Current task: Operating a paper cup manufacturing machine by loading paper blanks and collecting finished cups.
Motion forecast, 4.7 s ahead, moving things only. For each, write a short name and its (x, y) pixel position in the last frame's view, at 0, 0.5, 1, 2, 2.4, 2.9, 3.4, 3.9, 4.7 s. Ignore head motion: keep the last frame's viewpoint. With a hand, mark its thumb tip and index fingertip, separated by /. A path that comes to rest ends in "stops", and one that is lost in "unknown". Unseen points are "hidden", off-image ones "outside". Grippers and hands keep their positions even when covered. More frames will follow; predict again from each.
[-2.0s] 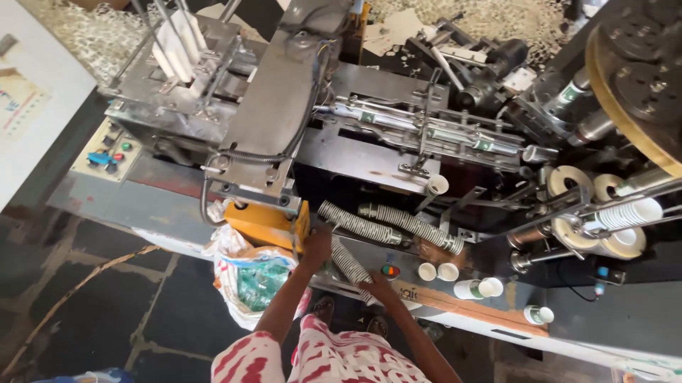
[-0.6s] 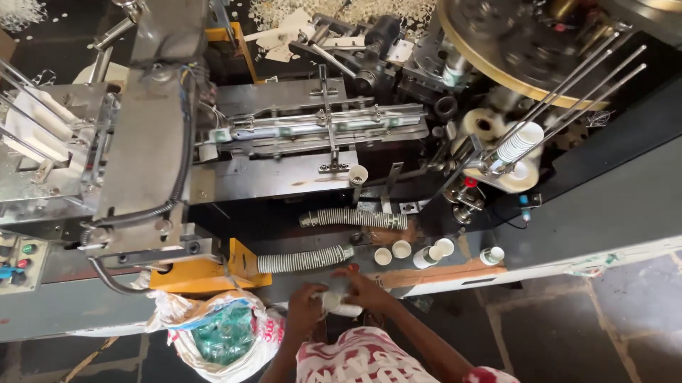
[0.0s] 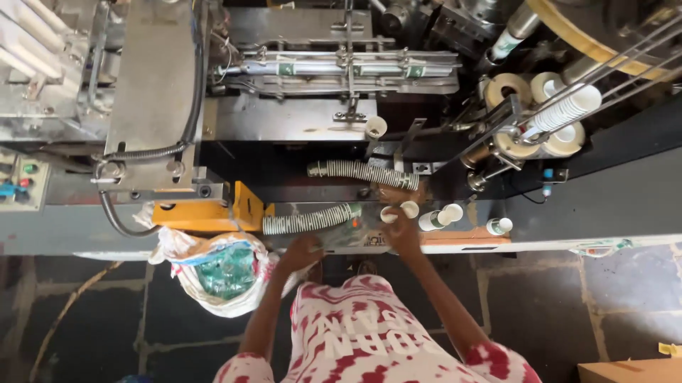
long stack of paper cups: (322, 276) (305, 284) (344, 279) (374, 257) (404, 267) (424, 269) hidden hidden hidden
long stack of paper cups: (309, 221) (309, 221) (309, 221) (309, 221) (309, 221) (309, 221) (301, 215) stops
clear plastic sleeve: (343, 234) (327, 263) (346, 271) (375, 255) (406, 260) (422, 266) hidden hidden hidden
left hand: (326, 252)/(322, 240) (336, 256)/(339, 248) (341, 272)/(349, 265) (369, 255)/(373, 250) (407, 247)/(409, 246) (395, 253)/(396, 251) (275, 220)/(270, 205) (246, 275)/(244, 276) (243, 270)/(238, 265)
right hand: (381, 224)/(382, 216) (349, 265)/(339, 245) (343, 245)/(341, 249) (383, 254)/(379, 242) (411, 256)/(405, 244) (434, 280)/(438, 275) (328, 219)/(328, 202) (349, 232)/(351, 218) (296, 259)/(291, 249)

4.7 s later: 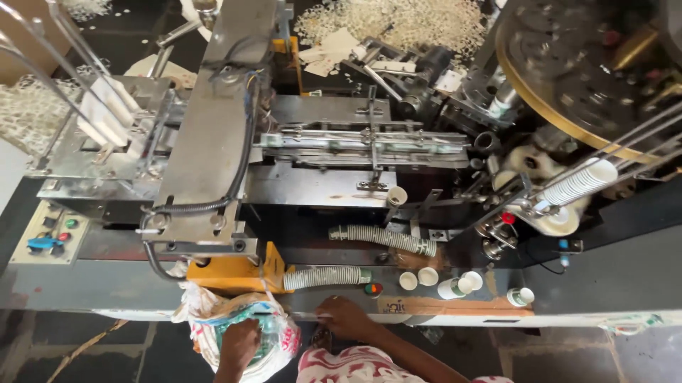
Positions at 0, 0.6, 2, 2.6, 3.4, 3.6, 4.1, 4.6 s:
long stack of paper cups: (325, 278) (325, 278) (325, 278) (325, 278) (325, 278) (325, 278) (325, 280) (387, 249)
clear plastic sleeve: hidden (239, 328) (394, 274) (389, 306) (368, 315) (373, 312) (363, 292) (354, 272)
left hand: (261, 331)/(257, 325) (212, 319)/(207, 320) (376, 306)/(374, 303) (384, 362)/(378, 361) (368, 323)/(362, 304) (357, 317)/(362, 309) (294, 278)/(292, 266) (341, 265)/(347, 247)
right hand: (320, 322)/(315, 311) (284, 344)/(278, 337) (394, 307)/(402, 307) (407, 357)/(405, 352) (374, 329)/(389, 322) (381, 310)/(384, 305) (341, 290)/(341, 270) (386, 290)/(398, 262)

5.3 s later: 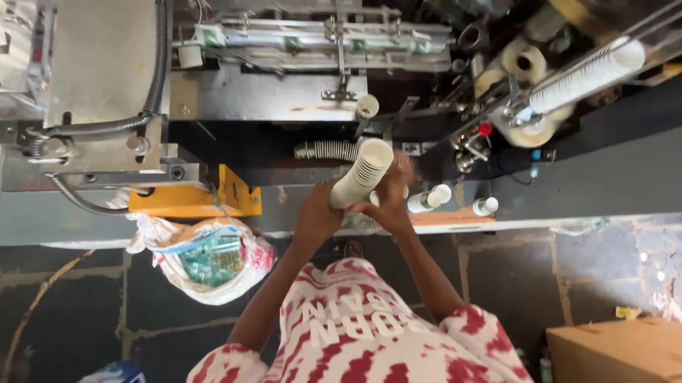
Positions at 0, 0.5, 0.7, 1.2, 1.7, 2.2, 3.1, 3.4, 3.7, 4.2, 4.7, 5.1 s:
long stack of paper cups: (360, 176) (335, 234) (359, 261) (292, 227) (364, 248) (360, 232) (466, 221) (624, 283) stops
clear plastic sleeve: (346, 204) (353, 195) (392, 223) (374, 224) (368, 238) (367, 225) (470, 220) (624, 283) stops
stack of paper cups: (423, 202) (423, 202) (423, 202) (423, 202) (423, 202) (423, 202) (423, 202) (423, 202) (423, 197) (428, 196) (415, 179) (434, 171)
left hand: (345, 201)/(341, 178) (330, 202)/(325, 196) (375, 226)/(374, 214) (360, 226)/(363, 217) (347, 229)/(346, 226) (346, 225)/(345, 233) (395, 208)/(398, 207) (372, 212)/(372, 208) (364, 217)/(364, 209) (410, 216)/(410, 185) (403, 194)/(408, 176) (409, 191)/(415, 167)
right hand: (356, 205)/(390, 151) (339, 225)/(334, 212) (373, 182)/(388, 189) (380, 246)/(375, 238) (354, 221)/(351, 224) (353, 221)/(351, 214) (418, 255)/(422, 249) (427, 230)/(440, 223) (406, 199)/(427, 195) (422, 214)/(432, 189) (411, 195)/(409, 181) (427, 185)/(432, 173)

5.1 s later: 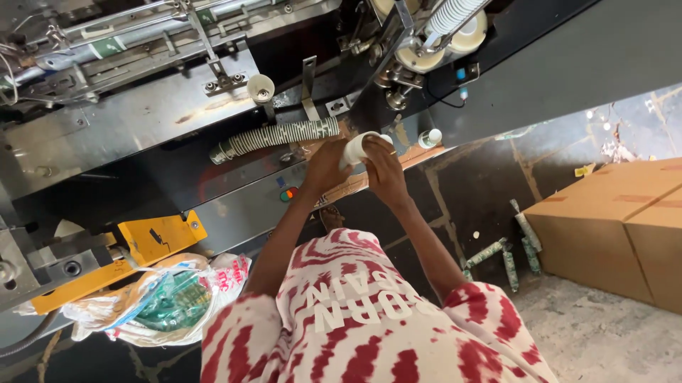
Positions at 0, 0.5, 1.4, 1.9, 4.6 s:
stack of paper cups: (359, 149) (330, 168) (390, 137) (230, 203) (202, 204)
left hand: (351, 167)/(348, 141) (328, 184)/(322, 163) (368, 163)/(365, 142) (202, 222)/(188, 207) (264, 194)/(258, 173)
right hand: (363, 159)/(362, 147) (344, 180)/(335, 167) (400, 147)/(404, 134) (269, 202)/(271, 184) unknown

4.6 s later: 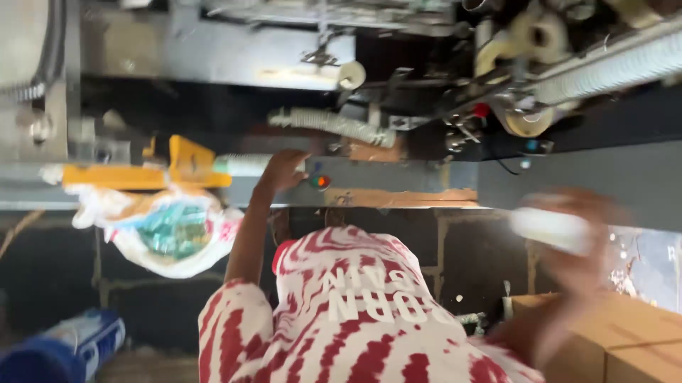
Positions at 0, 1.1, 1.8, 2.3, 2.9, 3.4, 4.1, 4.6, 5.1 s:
few nested paper cups: hidden (393, 161) (435, 173) stops
stack of white and green cups: (610, 66) (610, 66) (551, 65) (586, 46) (619, 27) (614, 26) (471, 178) (371, 156) (411, 161)
left hand: (307, 177)/(309, 155) (306, 175)/(307, 152) (308, 187)/(310, 178) (301, 190)/(303, 184) (300, 193)/(302, 188) (308, 193)/(310, 186) (453, 154)/(496, 70) (365, 181)/(374, 155) (365, 177)/(367, 155)

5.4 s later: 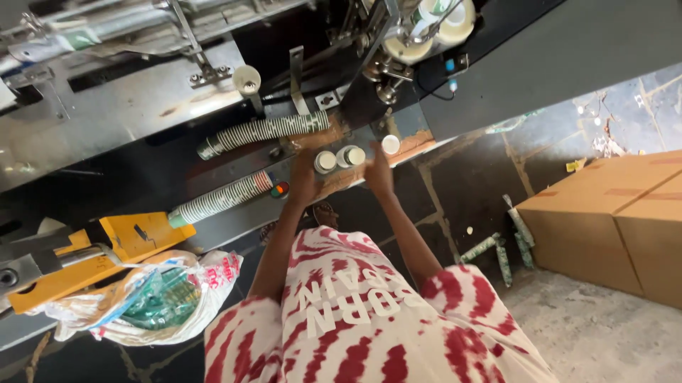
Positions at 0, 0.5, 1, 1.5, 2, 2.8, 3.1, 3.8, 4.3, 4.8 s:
clear plastic sleeve: hidden hidden hidden (122, 355) (235, 262) (275, 213) (276, 212) (265, 237) (265, 223) (260, 213)
few nested paper cups: (390, 144) (416, 142) (407, 133) stops
left hand: (324, 175)/(317, 153) (206, 296)/(197, 295) (185, 291)/(186, 292) (78, 381)/outside (213, 276)/(188, 266) (266, 230)/(263, 227) (269, 239)/(270, 233) (261, 268)/(248, 254) (266, 249)/(264, 232) (255, 246)/(261, 236)
right hand: (360, 165)/(369, 140) (414, 137)/(427, 123) (341, 192)/(339, 185) (177, 311)/(160, 309) (242, 244)/(243, 244) (286, 232)/(290, 228) (285, 257)/(279, 256) (452, 18)/(458, 19) (432, 3)/outside outside

